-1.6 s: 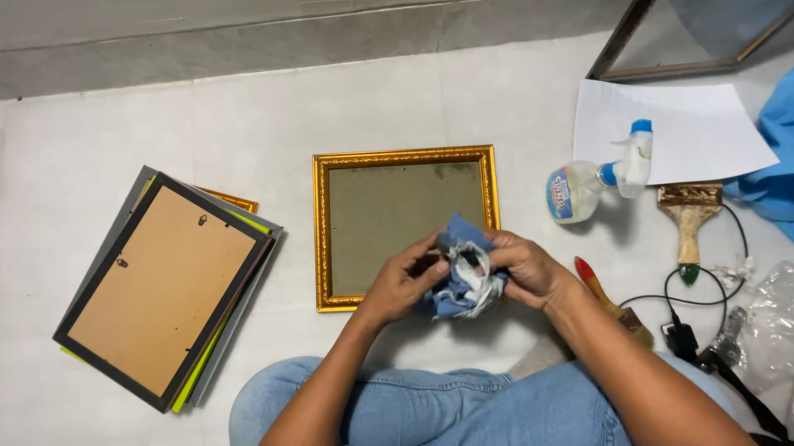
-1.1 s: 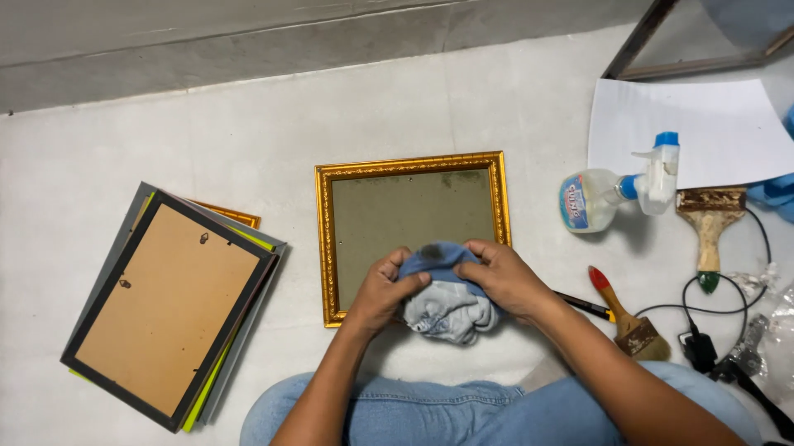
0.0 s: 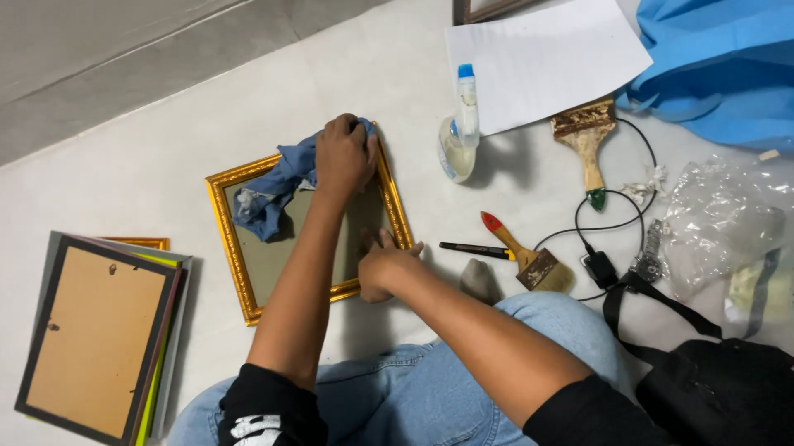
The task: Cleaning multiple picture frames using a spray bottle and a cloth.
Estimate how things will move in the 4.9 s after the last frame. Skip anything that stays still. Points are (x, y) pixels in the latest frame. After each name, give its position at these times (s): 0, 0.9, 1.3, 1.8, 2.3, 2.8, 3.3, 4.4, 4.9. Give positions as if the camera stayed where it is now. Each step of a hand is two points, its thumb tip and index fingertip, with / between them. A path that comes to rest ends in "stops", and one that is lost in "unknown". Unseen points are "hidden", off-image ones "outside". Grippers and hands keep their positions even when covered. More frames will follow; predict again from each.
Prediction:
blue and white cloth: (280, 183) (218, 235) (231, 226) (285, 181) (296, 174) (317, 200) (323, 295) (264, 311) (268, 306)
left hand: (373, 138)/(365, 127) (197, 193)/(193, 194) (225, 177)/(223, 178) (359, 130)/(355, 128) (370, 147)/(368, 131) (384, 264)/(385, 264) (347, 296)/(346, 278) (254, 260)/(230, 259) (247, 254)/(229, 254)
right hand: (368, 295)/(369, 268) (382, 288)/(358, 254) (373, 290)/(357, 254) (387, 292)/(363, 256) (379, 294)/(369, 262) (343, 255)/(361, 272) (310, 225)/(328, 231) (298, 331)/(275, 309) (317, 309)/(299, 297)

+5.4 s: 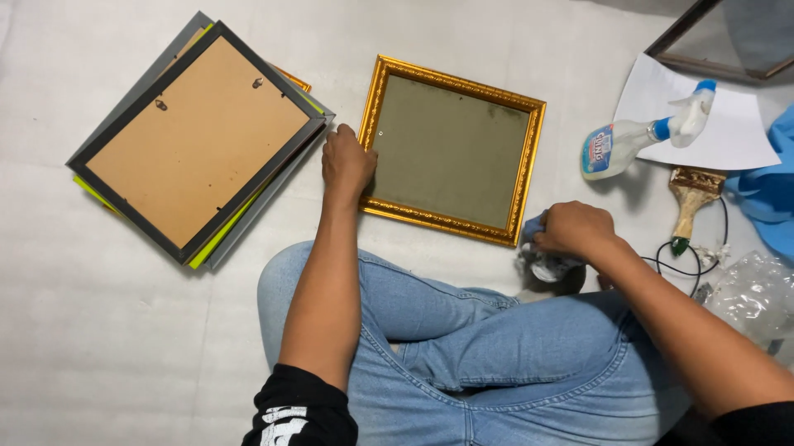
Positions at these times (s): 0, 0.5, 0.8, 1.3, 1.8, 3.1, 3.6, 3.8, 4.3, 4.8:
blue and white cloth: (546, 248) (550, 245) (550, 245) (550, 245) (550, 245) (550, 245) (550, 245) (543, 241) (545, 244) (501, 300)
gold picture frame with gray back: (449, 150) (448, 154) (447, 151) (465, 137) (473, 127) (445, 151) (441, 164) (433, 160) (430, 161) (427, 152)
left hand: (372, 154)/(352, 143) (383, 150)/(367, 150) (380, 135)/(364, 145) (371, 125)/(368, 125) (381, 123)/(372, 105) (361, 133)/(355, 131) (357, 142)/(353, 139) (351, 140)/(345, 138) stops
right hand: (538, 239)/(547, 230) (513, 191)/(533, 170) (516, 179)/(538, 166) (548, 153)/(553, 145) (557, 143)/(562, 133) (536, 174)/(537, 153) (533, 200)/(531, 175) (509, 236)/(537, 204) (528, 240)/(552, 218) (508, 289)/(497, 293)

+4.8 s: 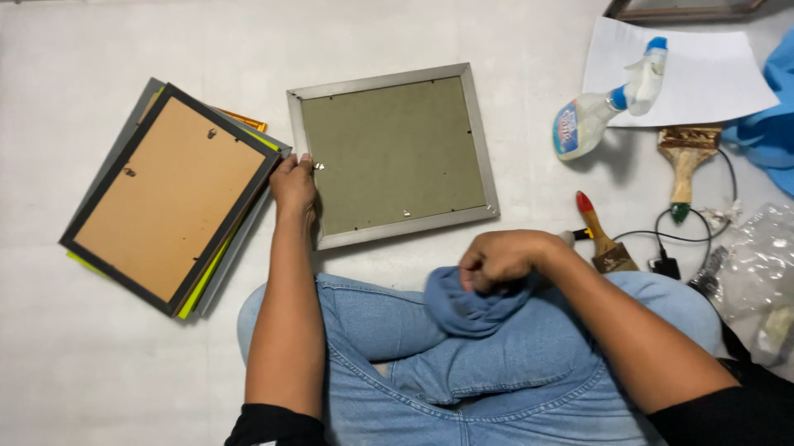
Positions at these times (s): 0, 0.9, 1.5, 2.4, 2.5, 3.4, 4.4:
blue and white cloth: (474, 301) (445, 266) (445, 266) (445, 266) (445, 266) (445, 266) (413, 266)
gold picture frame with gray back: (391, 155) (429, 155) (428, 144) stops
black and yellow utility knife: (577, 235) (559, 242) (552, 182) (384, 164) (375, 162) (372, 161) (569, 185)
left hand: (306, 157)/(305, 154) (352, 182)/(344, 160) (364, 177)/(343, 173) (358, 175)/(343, 172) (358, 176)/(344, 173) (359, 176)/(346, 166) (361, 173)/(349, 163)
right hand: (482, 287)/(473, 293) (585, 250)/(575, 232) (562, 193)/(552, 183) (396, 170)/(394, 157) (388, 167)/(385, 154) (392, 163)/(386, 154) (434, 283)/(423, 262)

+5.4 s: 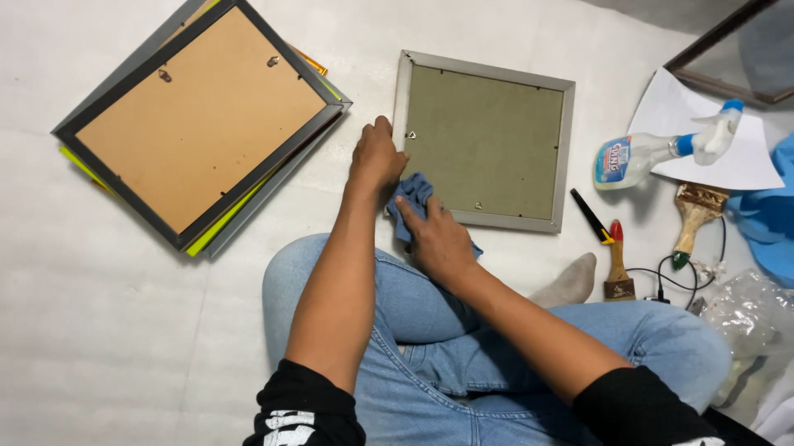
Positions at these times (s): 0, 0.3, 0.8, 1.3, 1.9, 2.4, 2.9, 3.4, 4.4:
blue and white cloth: (413, 206) (488, 224) (449, 214) (567, 225) (535, 233) (579, 201) (537, 211) (533, 206) (543, 215)
gold picture frame with gray back: (483, 141) (483, 141) (483, 141) (483, 141) (463, 139) stops
left hand: (405, 156)/(388, 138) (404, 156)/(388, 138) (403, 156)/(387, 137) (398, 159)/(375, 143) (373, 130)/(356, 121) (407, 148)/(389, 111) (491, 251)/(501, 186) (489, 253)/(499, 190) (444, 131)/(419, 101)
right hand: (414, 244)/(401, 201) (505, 251)/(485, 221) (449, 250)/(449, 215) (580, 228)/(576, 207) (534, 218)/(530, 214) (585, 187)/(586, 179) (536, 217)/(529, 200) (529, 210)/(534, 180) (556, 194)/(555, 177)

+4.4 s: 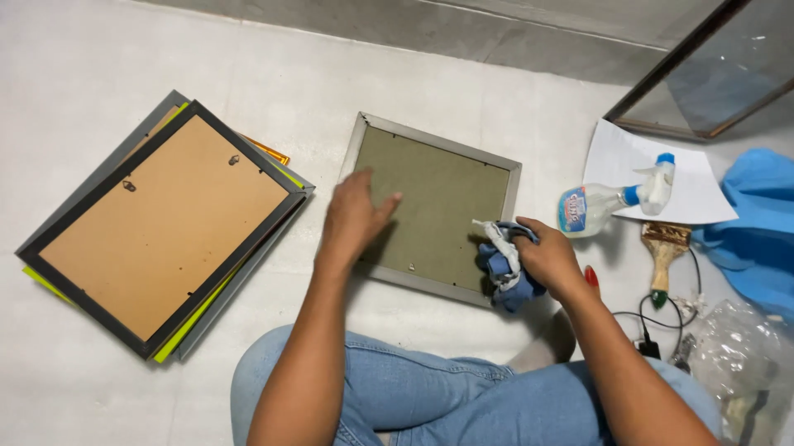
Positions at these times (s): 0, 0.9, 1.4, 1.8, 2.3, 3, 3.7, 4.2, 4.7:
blue and white cloth: (509, 264) (522, 220) (506, 218) (467, 182) (478, 205) (439, 202) (456, 208) (395, 238) (409, 264)
gold picture frame with gray back: (427, 208) (433, 242) (441, 242) stops
left hand: (397, 199)/(369, 172) (364, 226)/(331, 236) (367, 216)/(333, 176) (370, 221)/(334, 181) (371, 219)/(336, 178) (372, 220)/(342, 176) (364, 206)/(350, 184) (335, 176)/(333, 187) (359, 195)/(342, 194)
right hand: (516, 243)/(514, 224) (527, 206)/(545, 198) (512, 199)/(524, 187) (461, 188)/(461, 175) (466, 182)/(467, 170) (439, 182)/(434, 174) (457, 182)/(455, 173) (382, 263)/(369, 247) (380, 298)/(369, 286)

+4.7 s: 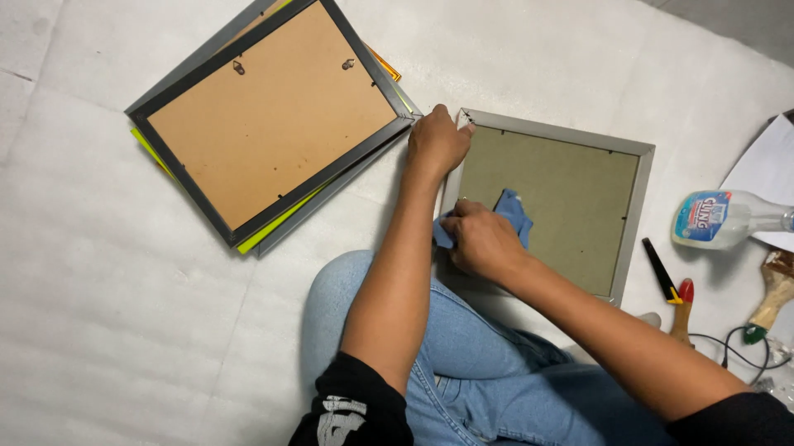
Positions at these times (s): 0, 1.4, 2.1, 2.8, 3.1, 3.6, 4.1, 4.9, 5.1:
blue and white cloth: (499, 221) (574, 239) (549, 203) (496, 215) (514, 144) (645, 181) (607, 293) (470, 233) (467, 187)
left hand: (468, 132)/(447, 126) (468, 167)/(446, 148) (470, 142)/(438, 145) (483, 140)/(448, 147) (476, 154)/(444, 147) (476, 153)/(445, 144) (473, 150)/(442, 141) (462, 103)/(445, 129) (465, 88)/(444, 128)
right hand: (458, 246)/(448, 231) (569, 237)/(594, 195) (524, 237)/(529, 205) (487, 172)/(494, 156) (523, 139)/(523, 117) (643, 182)/(644, 168) (569, 300)/(586, 300) (447, 252)/(459, 246) (469, 157)/(474, 139)

